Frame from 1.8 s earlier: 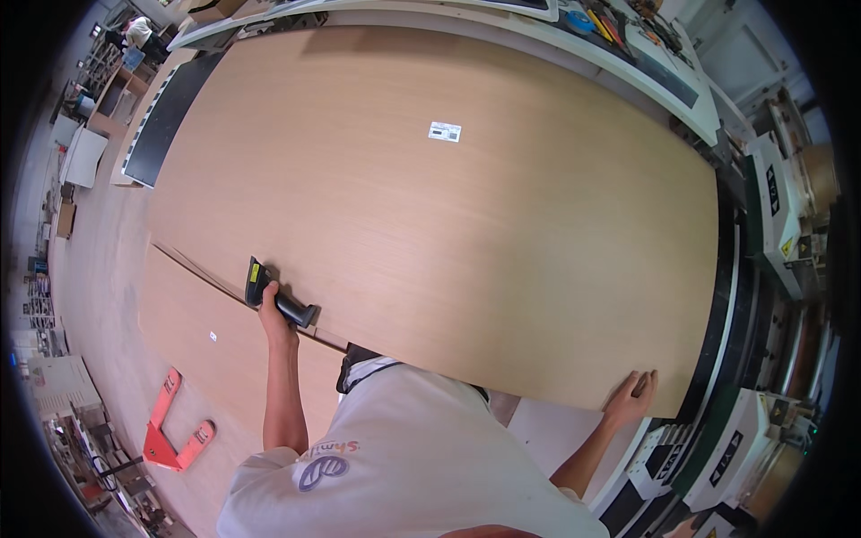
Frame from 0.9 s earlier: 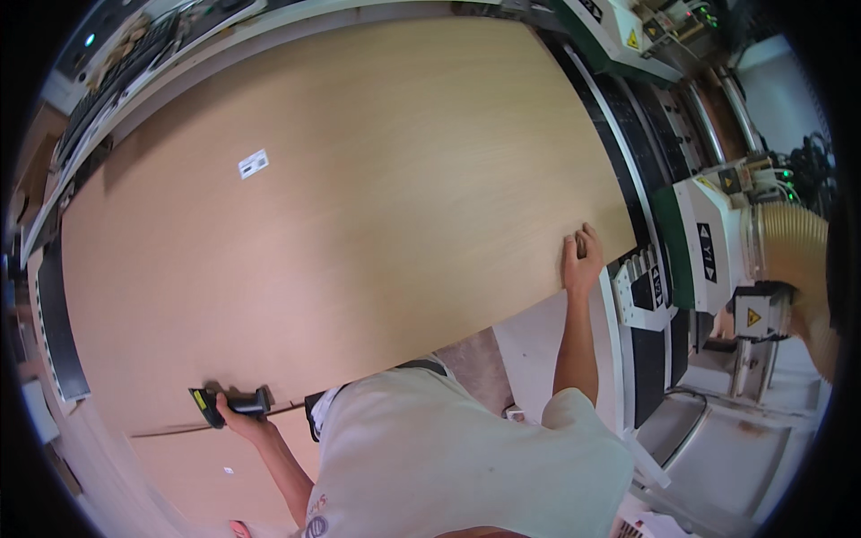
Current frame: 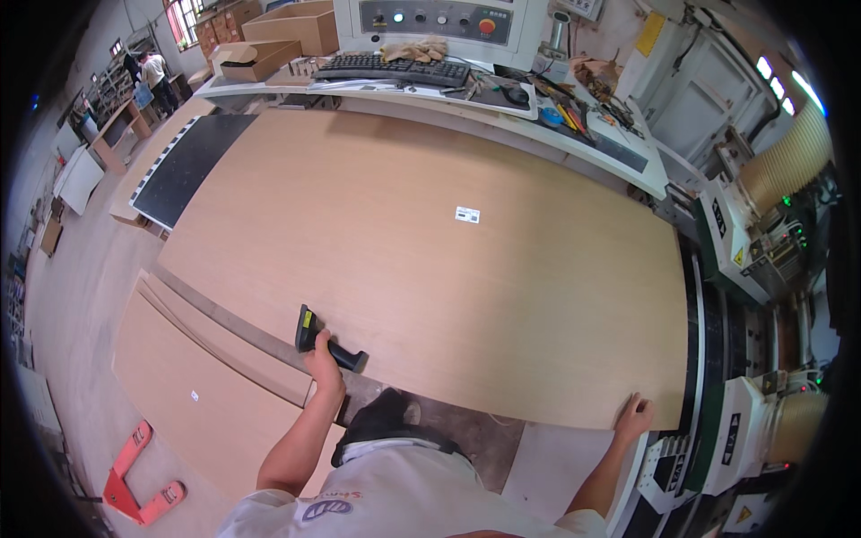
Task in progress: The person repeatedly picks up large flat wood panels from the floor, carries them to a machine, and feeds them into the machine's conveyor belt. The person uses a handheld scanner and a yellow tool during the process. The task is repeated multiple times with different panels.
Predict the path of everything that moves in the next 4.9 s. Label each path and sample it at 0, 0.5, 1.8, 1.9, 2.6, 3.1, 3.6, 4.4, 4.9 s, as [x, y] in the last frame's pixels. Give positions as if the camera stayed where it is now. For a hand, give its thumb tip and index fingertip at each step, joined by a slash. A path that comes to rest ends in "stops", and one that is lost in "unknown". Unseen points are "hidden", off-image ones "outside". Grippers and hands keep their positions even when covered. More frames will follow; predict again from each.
large wood panel: [444, 262] [455, 271] [472, 239] stops
black handheld barcode scanner: [323, 342] [325, 357] outside outside outside [163, 448] [175, 402] [180, 395] [189, 419]
left hand: [323, 330]/[331, 337] [332, 352]/[335, 364] outside outside outside [163, 457]/[161, 453] [173, 410]/[173, 409] [180, 404]/[178, 402] [188, 428]/[185, 426]
right hand: [638, 395]/[636, 406] [606, 396]/[613, 391] [360, 522]/[366, 521] outside [256, 530]/[261, 529] outside outside outside outside

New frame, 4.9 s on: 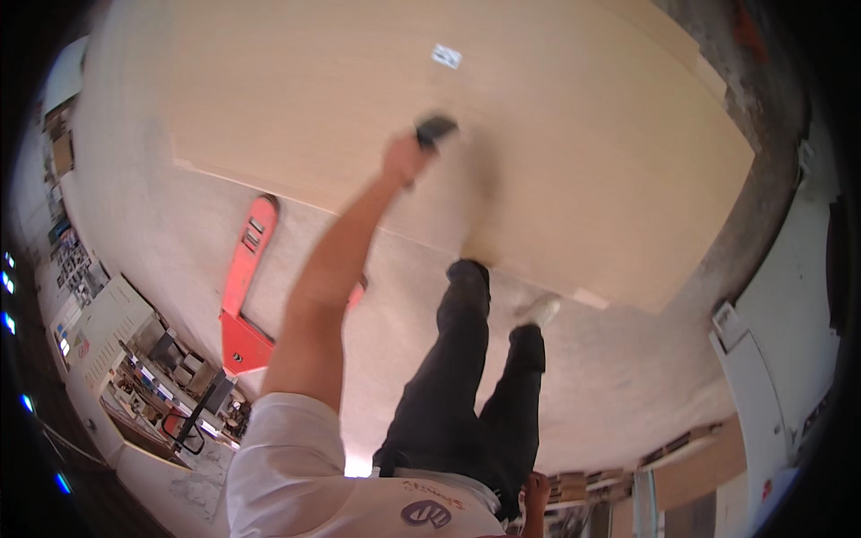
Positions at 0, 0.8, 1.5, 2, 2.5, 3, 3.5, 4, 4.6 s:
black handheld barcode scanner: [432, 133] [571, 312] [648, 337] [783, 300] [755, 300] [782, 287] hidden hidden hidden
left hand: [435, 154]/[418, 153] [583, 328]/[562, 313] [650, 351]/[642, 332] [781, 314]/[775, 297] [758, 304]/[747, 305] [786, 293]/[773, 293] unknown
right hand: [530, 476]/[527, 474] [630, 413]/[626, 408] [650, 406]/[646, 403] [737, 357]/[733, 353] [810, 230]/[807, 231] unknown

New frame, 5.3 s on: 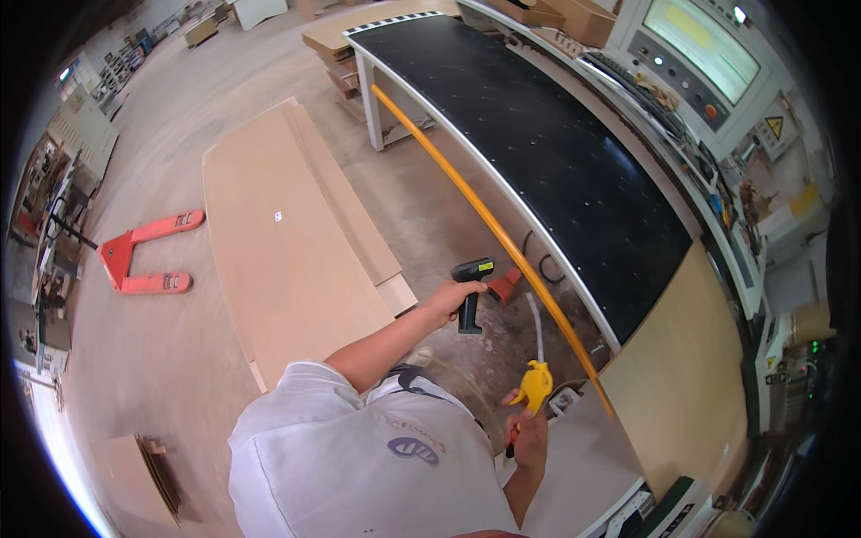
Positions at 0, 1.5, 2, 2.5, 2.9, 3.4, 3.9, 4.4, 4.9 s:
large wood panel: [686, 397] [686, 397] [686, 397] [686, 397] [686, 397] [649, 328] [627, 295] [628, 293] [639, 294]
black handheld barcode scanner: [471, 285] [500, 311] [513, 375] [516, 375] [513, 362] [531, 284] [527, 263] stops
yellow air blow gun: [535, 387] [604, 467] [569, 526] [581, 509] [601, 496] [583, 444] [605, 459] [603, 457] [603, 474]
left hand: [482, 285]/[477, 294] [510, 314]/[500, 318] [517, 383]/[506, 381] [514, 386]/[505, 383] [516, 374]/[509, 372] [542, 288]/[533, 291] [538, 264]/[529, 271] stops
right hand: [529, 407]/[517, 392] [575, 461]/[562, 457] [549, 509]/[539, 501] [556, 499]/[548, 490] [573, 494]/[564, 483] [557, 451]/[534, 446] [574, 464]/[560, 456] [576, 460]/[562, 451] [571, 473]/[559, 463]

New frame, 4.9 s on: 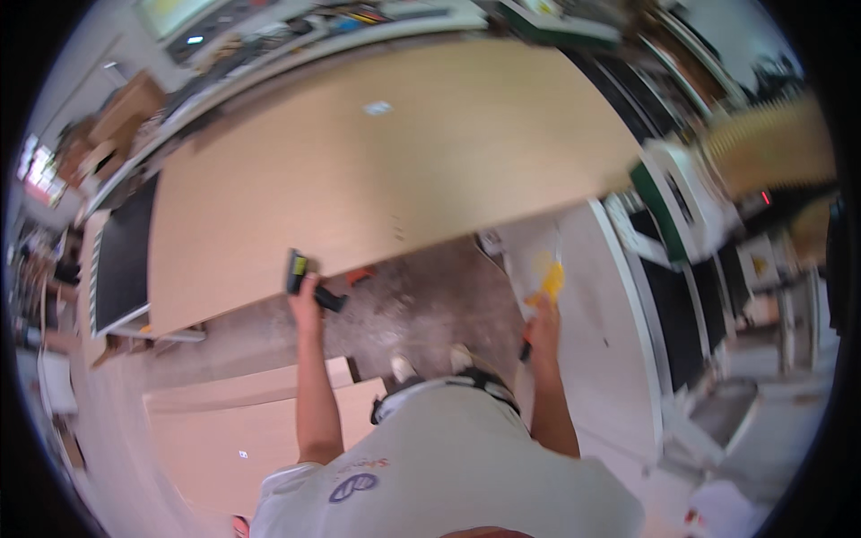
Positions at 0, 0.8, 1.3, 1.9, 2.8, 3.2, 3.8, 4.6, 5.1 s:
large wood panel: [383, 161] [633, 102] stops
black handheld barcode scanner: [307, 281] [317, 277] [324, 273] [319, 291] [348, 325] [416, 330] [386, 342] [400, 340] [403, 342]
yellow air blow gun: [552, 282] [457, 317] [480, 305] [452, 338] [523, 276] [554, 291] [605, 330] [588, 294] [583, 290]
left hand: [312, 274]/[317, 279] [324, 272]/[329, 276] [332, 269]/[336, 270] [325, 284]/[331, 287] [355, 318]/[357, 324] [428, 335]/[422, 339] [399, 350]/[390, 349] [408, 354]/[393, 351] [409, 356]/[394, 353]
right hand: [545, 296]/[530, 302] [464, 329]/[455, 346] [486, 318]/[472, 334] [462, 351]/[458, 364] [520, 287]/[505, 297] [550, 301]/[533, 306] [599, 325]/[586, 324] [582, 302]/[568, 299] [578, 297]/[563, 301]

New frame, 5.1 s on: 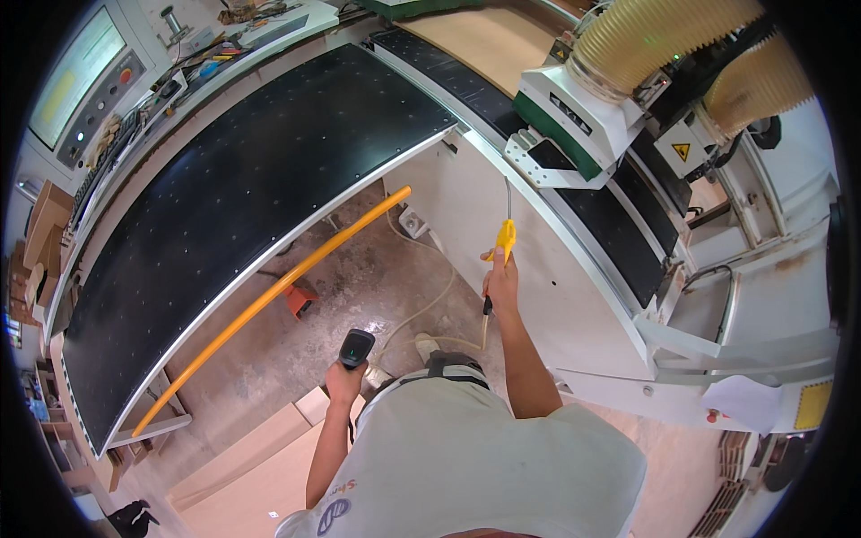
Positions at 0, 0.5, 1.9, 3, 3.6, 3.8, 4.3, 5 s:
black handheld barcode scanner: [355, 352] [356, 352] [336, 407] [339, 392] [344, 387] [342, 391] [338, 400] [340, 401]
yellow air blow gun: [506, 239] [505, 242] [495, 244] [495, 244] [394, 323] [435, 257] [477, 245] [481, 246]
left hand: [366, 363]/[352, 365] [366, 364]/[352, 366] [345, 408]/[338, 414] [349, 394]/[344, 401] [354, 391]/[346, 399] [355, 393]/[346, 400] [350, 402]/[343, 409] [351, 404]/[343, 410]
right hand: [502, 248]/[490, 257] [502, 250]/[490, 257] [490, 254]/[481, 262] [492, 253]/[480, 264] [405, 323]/[411, 345] [434, 272]/[434, 290] [466, 257]/[469, 264] [470, 258]/[474, 265]

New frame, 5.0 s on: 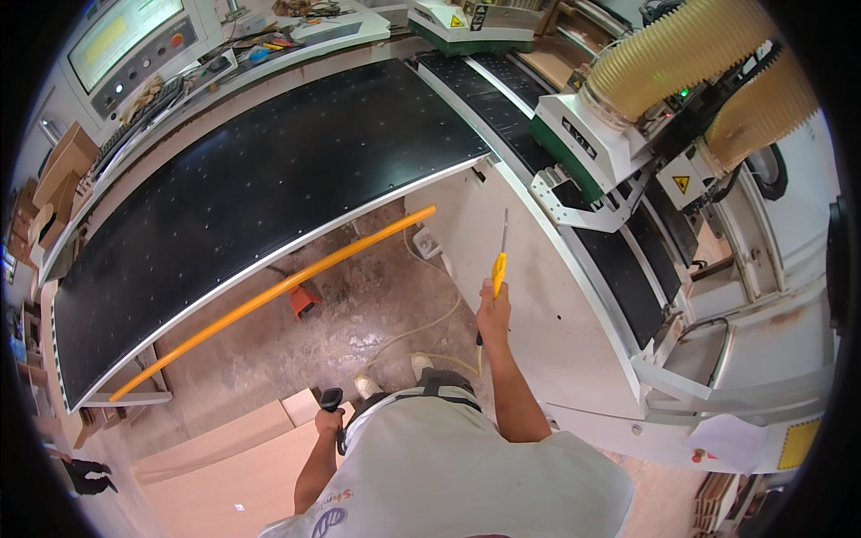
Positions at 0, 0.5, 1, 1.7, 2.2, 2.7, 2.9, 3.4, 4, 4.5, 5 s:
large wood panel: [554, 63] [554, 63] [554, 63] [554, 63] [554, 63] [554, 63] [554, 63] [554, 63] [349, 152] [303, 206] [250, 225]
black handheld barcode scanner: [332, 405] [331, 404] [329, 397] [311, 422] [300, 407] [291, 409] [285, 402] [290, 341] [276, 313] [255, 320] [213, 342]
yellow air blow gun: [499, 272] [519, 264] [375, 315] [490, 278] [498, 263] [404, 257] hidden hidden hidden hidden hidden
left hand: [344, 410]/[334, 414] [344, 407]/[334, 410] [339, 405]/[329, 409] [322, 425]/[317, 428] [312, 411]/[306, 417] [304, 413]/[301, 421] [299, 408]/[291, 409] [306, 341]/[299, 336] [273, 303]/[281, 306] [249, 310]/[258, 313] [202, 331]/[210, 334]
right hand: [488, 281]/[489, 289] [506, 269]/[497, 279] [380, 323]/[383, 343] [478, 282]/[471, 292] [487, 262]/[475, 266] [439, 222]/[430, 219] [414, 224]/[404, 222] [470, 243]/[466, 245] [514, 196]/[520, 195] [503, 167]/[513, 157] [476, 147]/[492, 141]

